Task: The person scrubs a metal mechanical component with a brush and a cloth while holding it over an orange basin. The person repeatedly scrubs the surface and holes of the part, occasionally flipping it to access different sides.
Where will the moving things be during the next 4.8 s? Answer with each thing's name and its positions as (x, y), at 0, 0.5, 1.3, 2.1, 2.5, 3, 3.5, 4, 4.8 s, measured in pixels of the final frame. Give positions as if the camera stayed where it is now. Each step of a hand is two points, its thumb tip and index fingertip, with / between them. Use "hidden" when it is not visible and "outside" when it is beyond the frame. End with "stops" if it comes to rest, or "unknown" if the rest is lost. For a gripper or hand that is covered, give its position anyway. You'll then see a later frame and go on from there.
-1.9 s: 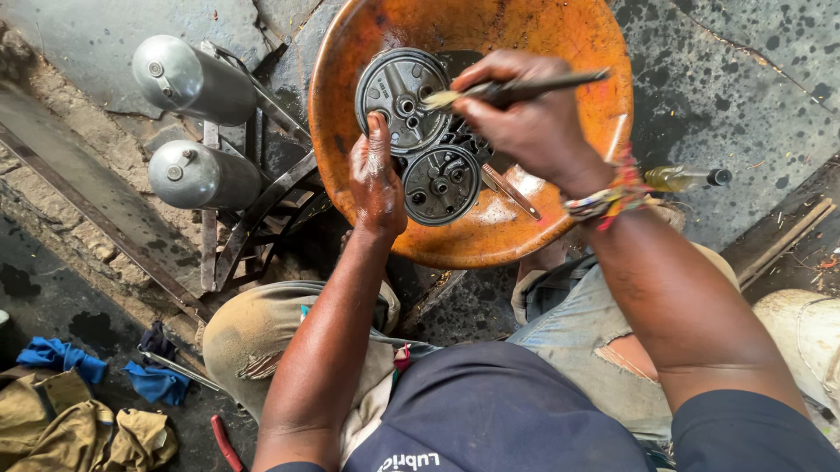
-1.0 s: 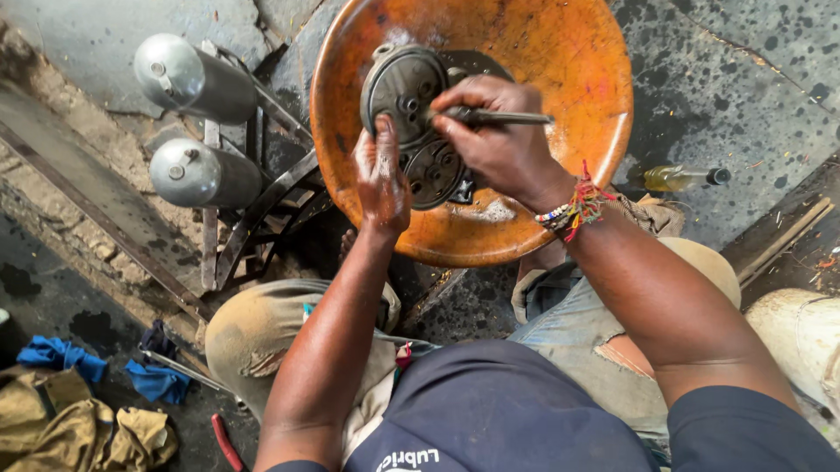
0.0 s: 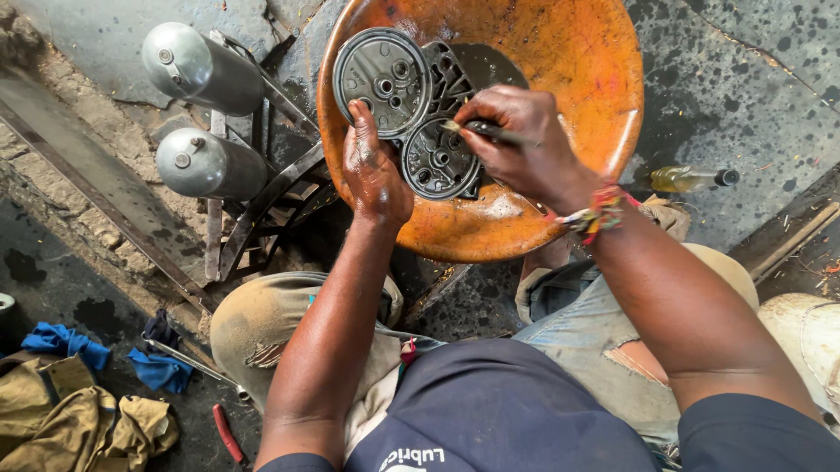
dark-handled cleaning brush: (488, 131) (494, 120) (509, 101) (447, 165) (537, 82) (542, 65) (456, 171) (449, 165) (458, 179)
left hand: (352, 108)/(380, 93) (360, 116)/(378, 99) (335, 113)/(361, 88) (361, 117)/(378, 105) (382, 114)/(379, 91) (420, 130)/(399, 106) (397, 120)/(389, 111) (399, 112)/(391, 118) (401, 113)/(391, 106)
right hand: (459, 131)/(458, 124) (454, 127)/(452, 128) (488, 122)/(490, 121) (460, 122)/(448, 129) (471, 97)/(480, 95) (521, 75)/(519, 76) (443, 141)/(439, 141) (447, 143)/(438, 145) (451, 132)/(441, 137)

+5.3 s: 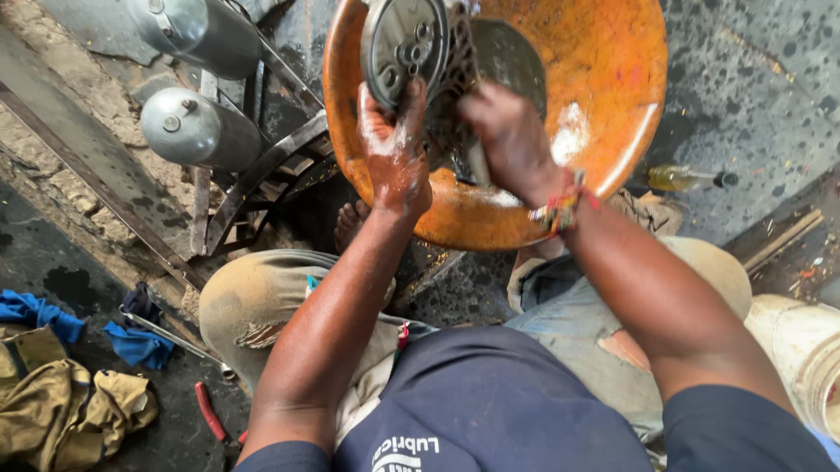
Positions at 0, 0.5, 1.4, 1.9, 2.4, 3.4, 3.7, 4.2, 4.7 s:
gray metal filter housing with two round plates: (424, 73) (425, 77) (403, 73) (427, 75) (406, 74) (399, 74) (400, 71) (399, 78) (402, 71)
dark-handled cleaning brush: (475, 151) (475, 131) (525, 84) (491, 125) (504, 111) (527, 78) (471, 137) (483, 117) (479, 126)
left hand: (417, 96)/(399, 74) (409, 94)/(394, 73) (368, 81)/(371, 62) (406, 93)/(408, 76) (387, 92)/(386, 67) (377, 86)/(374, 63) (379, 88)/(372, 61) (378, 90)/(371, 67) (382, 88)/(383, 62)
right hand: (474, 111)/(459, 110) (465, 119)/(457, 116) (500, 103)/(493, 94) (461, 115)/(458, 116) (471, 110)/(467, 104) (474, 105)/(473, 95) (460, 128)/(450, 129) (460, 103)/(460, 98) (442, 129)/(442, 123)

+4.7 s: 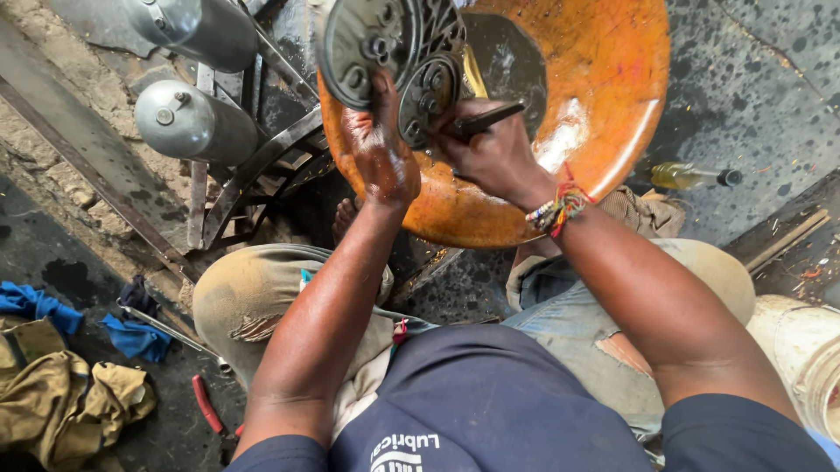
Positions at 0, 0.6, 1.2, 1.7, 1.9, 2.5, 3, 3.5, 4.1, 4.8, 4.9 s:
gray metal filter housing with two round plates: (400, 66) (400, 62) (393, 57) (395, 59) (402, 60) (401, 60) (407, 66) (423, 68) (408, 55) (422, 68) (424, 71)
dark-handled cleaning brush: (479, 122) (451, 190) (462, 187) (507, 92) (550, 83) (486, 106) (494, 109) (477, 135) (529, 77) (476, 157) (469, 164)
left hand: (380, 83)/(381, 57) (372, 85)/(378, 62) (368, 84)/(370, 62) (362, 84)/(370, 54) (368, 82)/(373, 54) (371, 75)/(371, 52) (377, 73)/(382, 51) (412, 82)/(407, 62) (378, 78)/(367, 48) (407, 80)/(405, 59) (409, 84)/(409, 63)
right hand: (442, 125)/(442, 119) (438, 159)/(423, 154) (460, 139)/(454, 135) (496, 86)/(487, 82) (499, 73)/(498, 65) (450, 133)/(454, 128) (468, 109)/(459, 99) (469, 103)/(454, 99) (510, 90)/(510, 92) (458, 115)/(447, 115) (468, 112)/(457, 109)

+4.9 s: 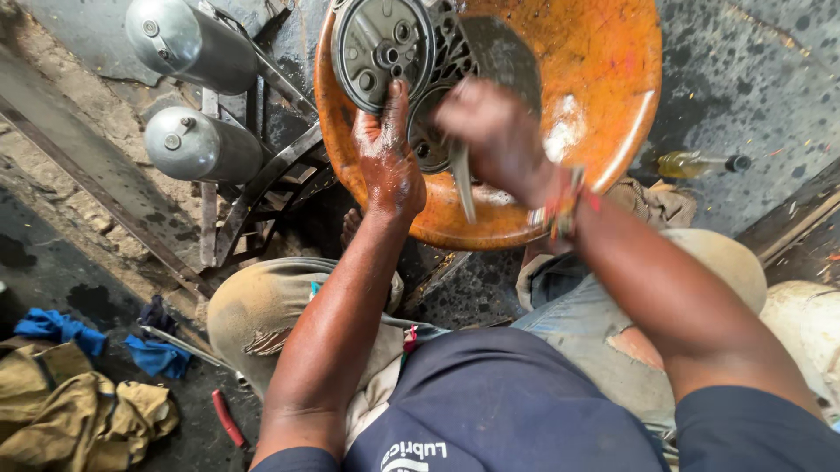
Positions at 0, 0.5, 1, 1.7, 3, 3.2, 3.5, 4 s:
gray metal filter housing with two round plates: (411, 79) (410, 76) (414, 73) (414, 73) (383, 69) (384, 65) (405, 74) (411, 70)
dark-handled cleaning brush: (461, 168) (452, 150) (467, 110) (518, 78) (481, 115) (527, 77) (466, 121) (465, 131)
left hand: (397, 93)/(396, 72) (404, 98)/(398, 80) (401, 98)/(401, 81) (403, 97)/(395, 75) (354, 84)/(349, 59) (348, 78)/(355, 53) (375, 86)/(378, 61) (392, 98)/(394, 72)
right hand: (456, 116)/(445, 114) (462, 115)/(452, 119) (480, 120)/(471, 119) (444, 114)/(441, 100) (491, 90)/(463, 105) (518, 82)/(522, 87) (455, 110)/(444, 105) (441, 116)/(435, 105)

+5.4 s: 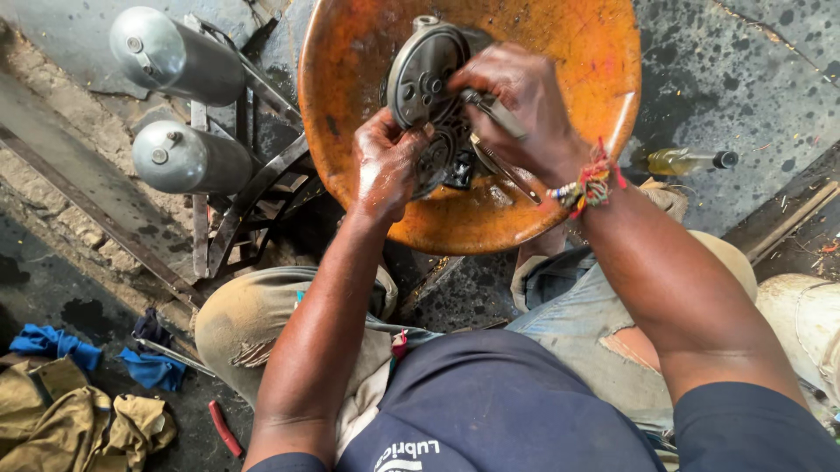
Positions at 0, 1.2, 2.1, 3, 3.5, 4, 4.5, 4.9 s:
gray metal filter housing with two round plates: (430, 108) (410, 81) (392, 68) (387, 94) (397, 104) (391, 97) (402, 111) (393, 100)
dark-handled cleaning brush: (491, 110) (523, 71) (518, 53) (511, 66) (499, 88) (474, 105) (469, 109) (506, 70)
left hand: (431, 127)/(430, 109) (394, 103)/(391, 80) (376, 96)/(372, 77) (392, 105)/(358, 80) (406, 114)/(381, 88) (402, 117)/(381, 88) (408, 126)/(394, 103) (400, 117)/(384, 92)
right hand: (463, 89)/(451, 85) (518, 75)/(515, 77) (480, 60)/(480, 63) (469, 86)/(464, 75) (453, 86)/(446, 80) (432, 110)/(426, 107) (449, 110)/(444, 103) (472, 68)/(467, 61)

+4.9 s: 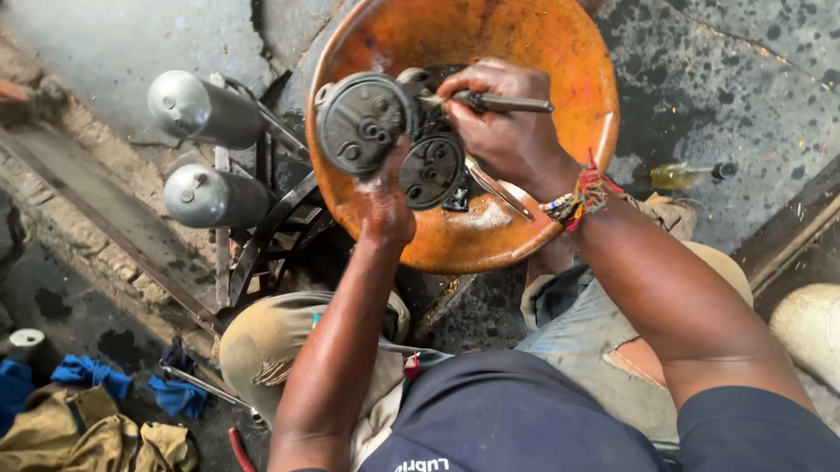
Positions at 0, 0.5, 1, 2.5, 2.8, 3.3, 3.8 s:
gray metal filter housing with two round plates: (394, 136) (394, 140) (376, 131) (401, 145) (397, 145) (391, 141) (398, 140)
dark-handled cleaning brush: (488, 102) (468, 115) (493, 112) (495, 93) (478, 106) (486, 103) (466, 96)
left hand: (401, 151)/(385, 130) (403, 154)/(392, 136) (379, 137)/(352, 118) (402, 158)/(372, 134) (403, 154)/(383, 135) (396, 153)/(361, 128) (408, 153)/(382, 133)
right hand: (458, 103)/(452, 97) (441, 114)/(432, 110) (491, 110)/(492, 114) (481, 76)/(474, 69) (447, 97)/(442, 92) (466, 115)/(471, 115) (445, 97)/(443, 93)

